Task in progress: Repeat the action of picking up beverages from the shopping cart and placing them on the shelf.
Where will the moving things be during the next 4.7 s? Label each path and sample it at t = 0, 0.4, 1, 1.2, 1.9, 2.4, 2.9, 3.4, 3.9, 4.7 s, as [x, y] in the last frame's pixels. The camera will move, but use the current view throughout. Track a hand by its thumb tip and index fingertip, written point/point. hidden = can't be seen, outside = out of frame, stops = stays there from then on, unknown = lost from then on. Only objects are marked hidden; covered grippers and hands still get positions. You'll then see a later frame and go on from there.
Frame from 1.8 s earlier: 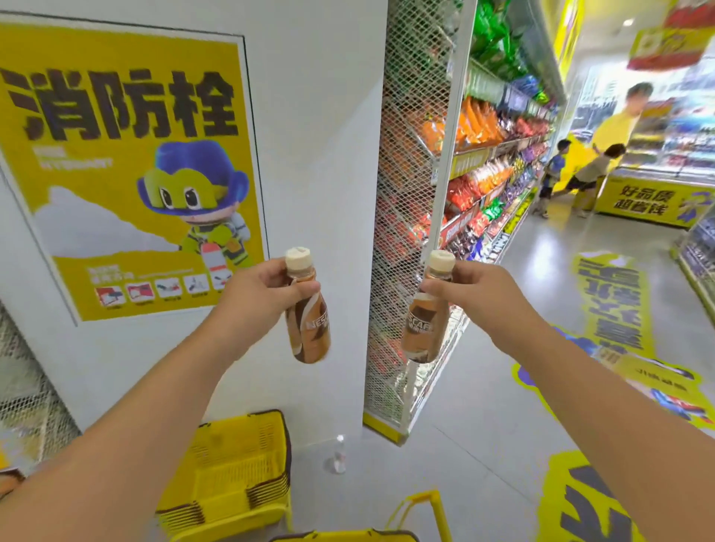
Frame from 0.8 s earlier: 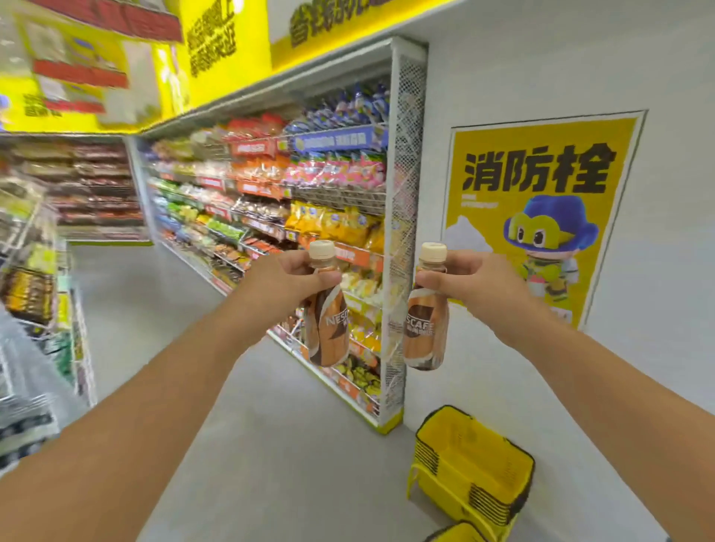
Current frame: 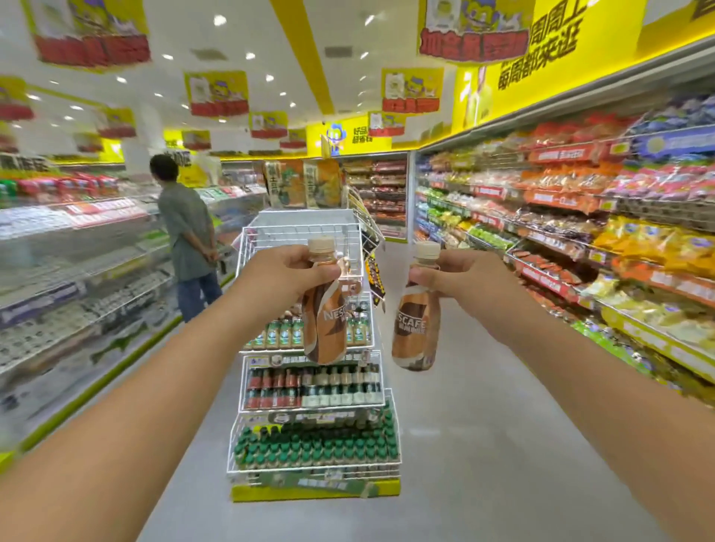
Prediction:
brown Nescafe coffee bottle: [324, 304] [257, 279] [270, 234] [264, 234] [259, 244] [267, 260] [271, 270] stops
brown Nescafe coffee bottle: [418, 310] [330, 281] [305, 233] [294, 234] [277, 246] [281, 259] [283, 268] stops
left hand: [336, 266]/[333, 258] [274, 253]/[272, 249] [275, 222]/[274, 219] [269, 224]/[268, 221] [267, 238]/[268, 236] [275, 253]/[274, 254] [278, 260]/[271, 260] [275, 254]/[272, 248] [284, 257]/[283, 245] [312, 263]/[306, 247]
right hand: [405, 273]/[405, 262] [326, 255]/[329, 254] [300, 221]/[301, 220] [290, 224]/[292, 223] [277, 238]/[279, 238] [278, 252]/[284, 255] [281, 260]/[289, 262] [283, 251]/[290, 249] [295, 258]/[306, 247] [334, 264]/[348, 249]

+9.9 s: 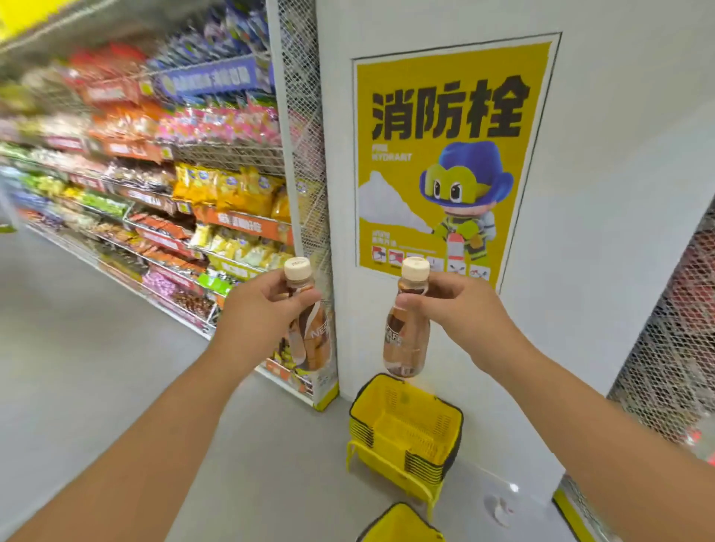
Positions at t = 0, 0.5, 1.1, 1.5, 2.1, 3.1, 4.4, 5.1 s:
brown Nescafe coffee bottle: [306, 317] outside hidden hidden hidden outside outside outside
brown Nescafe coffee bottle: [408, 320] [76, 362] hidden hidden outside outside outside outside
left hand: [318, 294]/[316, 280] outside unknown
right hand: [402, 303]/[402, 285] [8, 346]/outside unknown

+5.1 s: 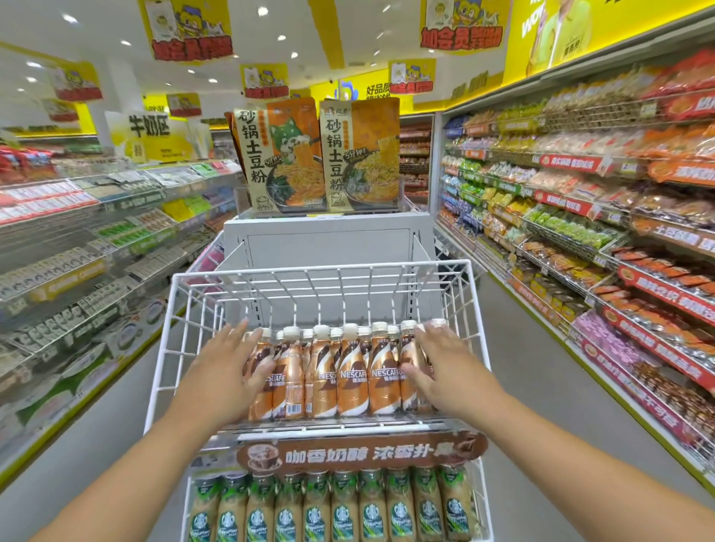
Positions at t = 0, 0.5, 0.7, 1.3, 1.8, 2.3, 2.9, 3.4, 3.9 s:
left hand: [276, 360]/[259, 325] [359, 427]/[332, 365] [406, 481]/[379, 398] outside unknown
right hand: [405, 362]/[416, 323] [454, 433]/[461, 377] [513, 509]/[528, 425] unknown

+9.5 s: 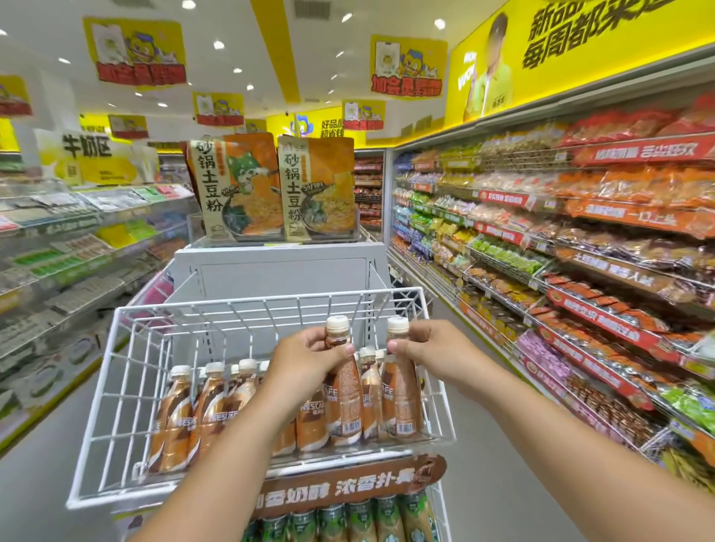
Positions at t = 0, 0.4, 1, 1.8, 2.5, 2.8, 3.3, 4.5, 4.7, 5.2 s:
brown Nescafe coffee bottle: [343, 383] [356, 397] [362, 403] [342, 373] [342, 373] hidden hidden hidden hidden hidden
left hand: [350, 350]/[343, 338] [370, 356]/[344, 351] [371, 359]/[344, 350] [437, 423]/[401, 371] outside unknown
right hand: [388, 343]/[394, 351] [385, 351]/[389, 362] [382, 353]/[396, 348] [458, 419]/[458, 369] outside unknown

